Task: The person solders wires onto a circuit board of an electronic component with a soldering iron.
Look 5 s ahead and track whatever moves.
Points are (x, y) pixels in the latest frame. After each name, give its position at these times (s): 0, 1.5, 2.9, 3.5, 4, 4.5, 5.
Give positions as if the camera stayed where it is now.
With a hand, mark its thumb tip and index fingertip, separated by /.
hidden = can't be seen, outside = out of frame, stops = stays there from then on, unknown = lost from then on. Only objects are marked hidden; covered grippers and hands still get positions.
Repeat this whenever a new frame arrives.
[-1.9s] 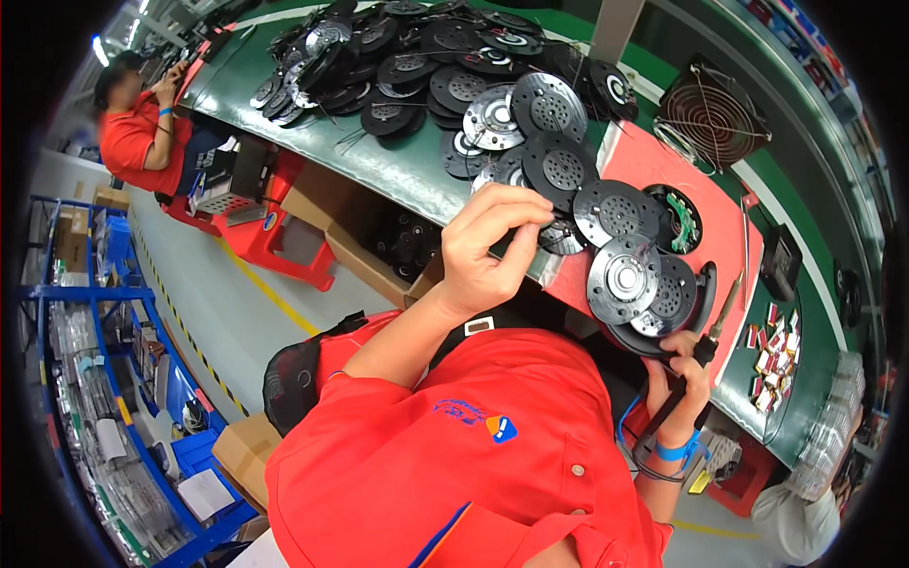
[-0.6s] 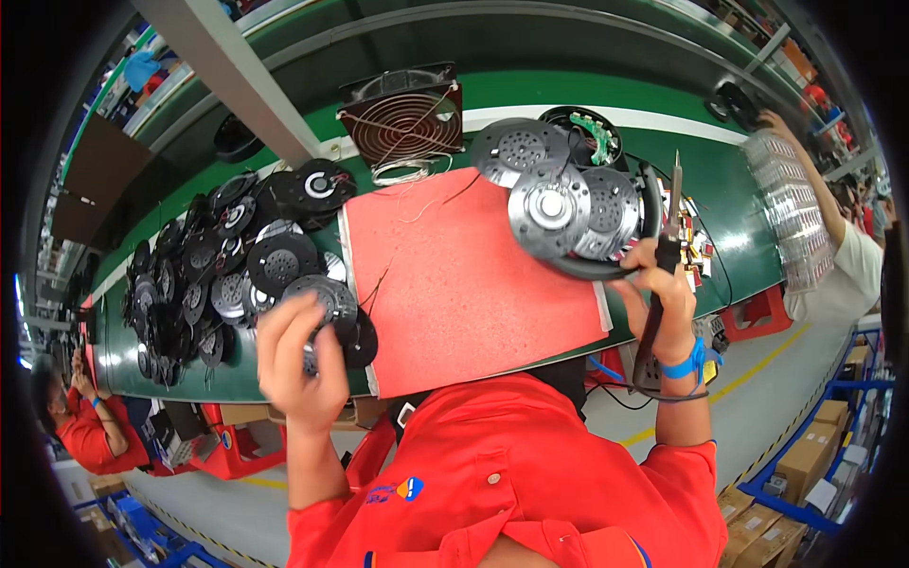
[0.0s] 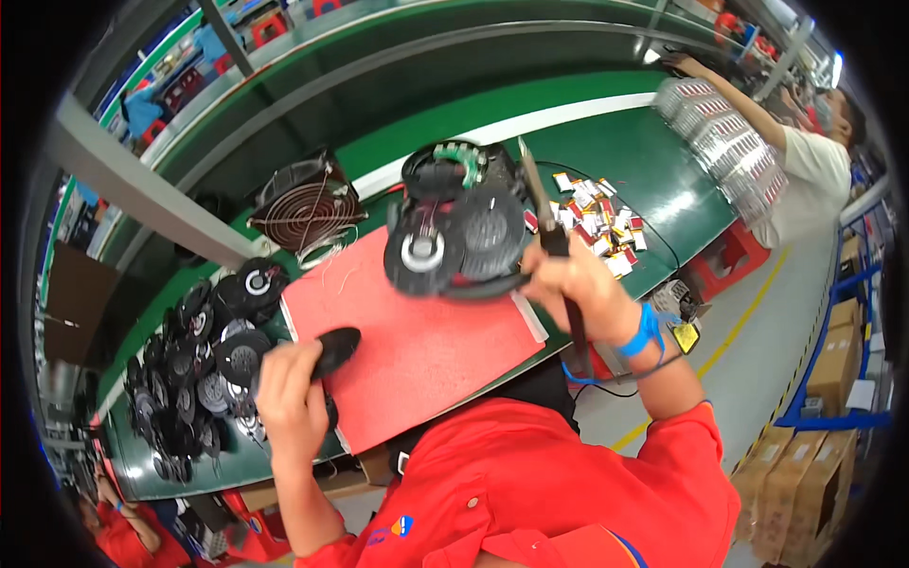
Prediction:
soldering iron: (552, 236) (403, 284) stops
black headphones with open earcup: (466, 227) (359, 144) (359, 144) (359, 144) hidden hidden hidden
black round speaker disc with wires: hidden (209, 349) (216, 348) (216, 347) (216, 347) (217, 347) (211, 316)
black round speaker disc with wires: (330, 352) (352, 371) stops
left hand: (308, 382)/(315, 348) (171, 424)/(150, 431) (222, 358)/(208, 349) (214, 362)/(209, 353) (213, 364)/(209, 356) (212, 363)/(209, 356) (232, 310)/(205, 311)
right hand: (534, 290)/(540, 283) (418, 309)/(400, 321) (411, 303)/(401, 312) stops

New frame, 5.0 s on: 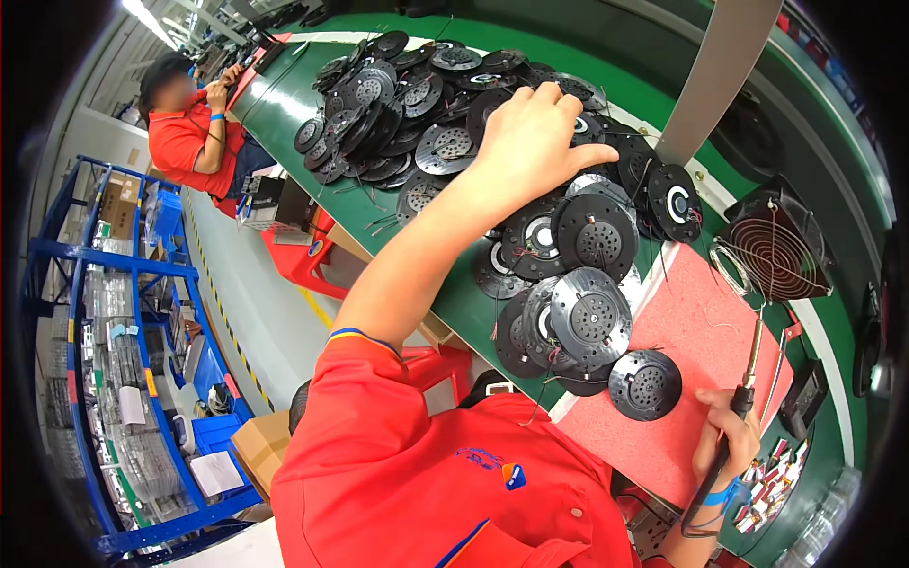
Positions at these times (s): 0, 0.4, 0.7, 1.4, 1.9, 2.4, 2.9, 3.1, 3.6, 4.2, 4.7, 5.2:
soldering iron: (743, 399) (742, 397) (742, 405) (803, 396) (806, 398) (807, 400) (808, 397) (806, 396) (805, 396) (808, 392) (779, 512) (729, 500)
black round speaker disc with wires: (578, 131) (567, 139) (588, 188) (726, 362) (737, 353) (735, 351) (732, 351) (729, 350) (729, 353) (545, 152) stops
left hand: (603, 158)/(572, 115) (559, 135)/(557, 119) (540, 197)/(555, 174) (716, 328)/(748, 330) (712, 354)/(736, 327) (711, 352)/(731, 331) (708, 348)/(729, 330) (705, 350)/(725, 330) (703, 351)/(721, 328) (542, 142)/(546, 121) (508, 138)/(513, 119) (494, 32)/(493, 25)
right hand: (716, 408)/(719, 415) (713, 408)/(718, 415) (711, 411)/(715, 421) (745, 395)/(787, 390) (751, 388)/(795, 387) (753, 389)/(798, 390) (754, 389)/(798, 390) (753, 389)/(796, 390) (759, 388)/(793, 386) (754, 399)/(785, 393) (764, 508)/(784, 499) (709, 487)/(726, 484)

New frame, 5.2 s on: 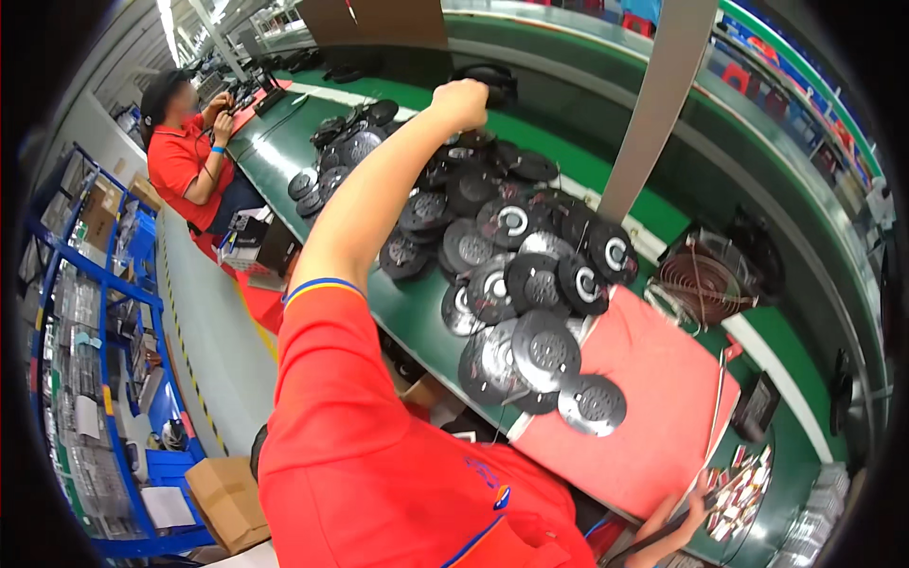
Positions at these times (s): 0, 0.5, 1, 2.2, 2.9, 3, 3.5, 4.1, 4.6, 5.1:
soldering iron: (699, 508) (697, 510) (695, 512) (754, 387) (727, 411) (729, 408) (703, 409) (721, 395) (707, 393) (718, 407)
black headphones with open earcup: (490, 84) (496, 88) (464, 84) (663, 443) (650, 426) (652, 423) (657, 407) (638, 425) (638, 432) (638, 432)
black round speaker disc with wires: (592, 405) (592, 405) (592, 405) (592, 405) (606, 399) (605, 396) (605, 344) (649, 362) (681, 364) (675, 413)
left hand: (476, 112)/(475, 105) (463, 110)/(472, 101) (413, 22)/(405, 11) (659, 380)/(661, 343) (578, 416)/(605, 388) (574, 405)/(602, 382) (569, 329)/(603, 326) (640, 345)/(653, 326) (662, 376)/(660, 346) (649, 401)/(715, 371)
right hand: (676, 501)/(692, 494) (684, 491)/(699, 492) (678, 504)/(690, 496) (731, 410)/(743, 387) (687, 434)/(707, 413) (693, 429)/(710, 409) (672, 426)/(695, 402) (678, 423)/(697, 401) (648, 417)/(688, 397) (692, 423)/(694, 420)

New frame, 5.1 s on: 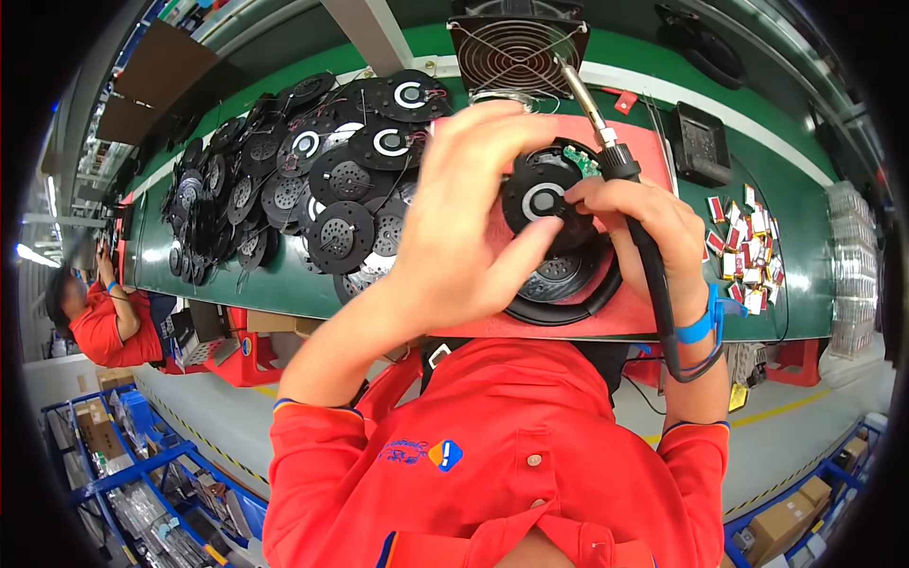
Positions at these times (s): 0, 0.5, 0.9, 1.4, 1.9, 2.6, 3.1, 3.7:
soldering iron: (619, 163) (651, 133) (649, 139) (641, 148) (615, 155) (643, 130) (680, 119) (669, 140)
black round speaker disc with wires: (547, 202) (552, 241) (552, 240) (560, 231) (542, 236) (553, 230) stops
left hand: (520, 209)/(546, 120) (546, 211)/(539, 196) (567, 201)/(557, 191) (580, 188)/(577, 172) (554, 195)/(562, 184) (569, 175)/(567, 170) (564, 155)/(566, 158) (555, 149)/(558, 151)
right hand: (604, 201)/(595, 196) (616, 176)/(626, 163) (616, 176)/(622, 160) (599, 190)/(611, 179) (568, 199)/(585, 178) (595, 186)/(622, 150) (645, 151)/(652, 130) (664, 180)/(648, 136)

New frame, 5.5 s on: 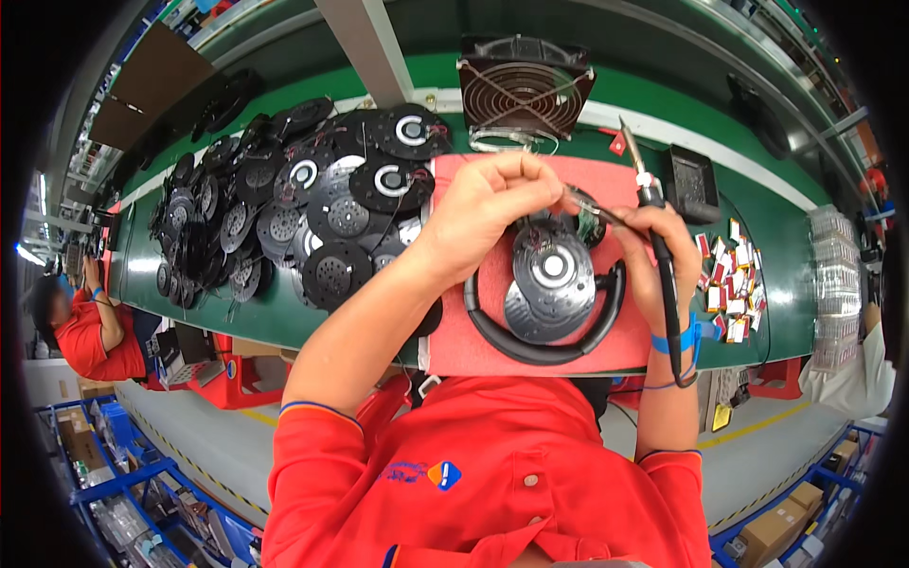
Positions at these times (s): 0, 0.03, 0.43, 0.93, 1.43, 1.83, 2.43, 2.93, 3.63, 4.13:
soldering iron: (650, 196) (651, 195) (650, 195) (650, 195) (672, 184) (629, 174) (635, 223) (631, 206) (636, 198) (598, 257)
black headphones with open earcup: (548, 288) (548, 288) (548, 288) (548, 288) (548, 288) (548, 288) (548, 288) (541, 285) (525, 289) (523, 292)
black round speaker disc with wires: (552, 266) (554, 263) (552, 266) (551, 264) (556, 262) (555, 263) (554, 263) (510, 285) (499, 308) (502, 308)
metal tweezers: (606, 216) (606, 212) (605, 210) (609, 213) (631, 182) (625, 190) (615, 204) stops
left hand: (554, 188)/(560, 194) (555, 185)/(561, 191) (560, 186)/(563, 191) (562, 185)/(567, 192) (561, 195)/(562, 199) (568, 211)/(567, 210) (563, 211)/(558, 204) (557, 215)/(553, 213) (517, 221)/(513, 220) (520, 226)/(517, 223)
right hand: (620, 230)/(630, 219) (621, 228)/(632, 216) (620, 229)/(632, 215) (619, 231)/(631, 216) (649, 205)/(655, 193) (586, 221)/(606, 186) (599, 265)/(610, 237) (603, 250)/(613, 218) (642, 261)/(641, 202) (614, 257)/(606, 258)

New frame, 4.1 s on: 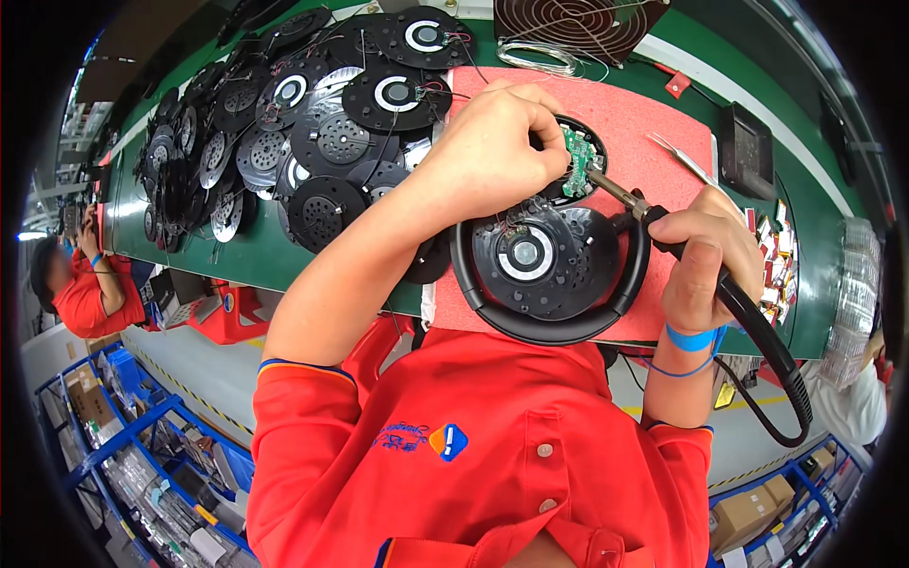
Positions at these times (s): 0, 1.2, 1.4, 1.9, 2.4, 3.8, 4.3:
soldering iron: (659, 222) (650, 219) (648, 218) (645, 215) (653, 218) (641, 204) (639, 204)
right hand: (681, 229)/(666, 224) (664, 215)/(654, 219) (661, 213)/(653, 218) (659, 211)/(651, 219) (671, 214)/(660, 219) (668, 205)/(650, 209) (657, 205)/(647, 209)

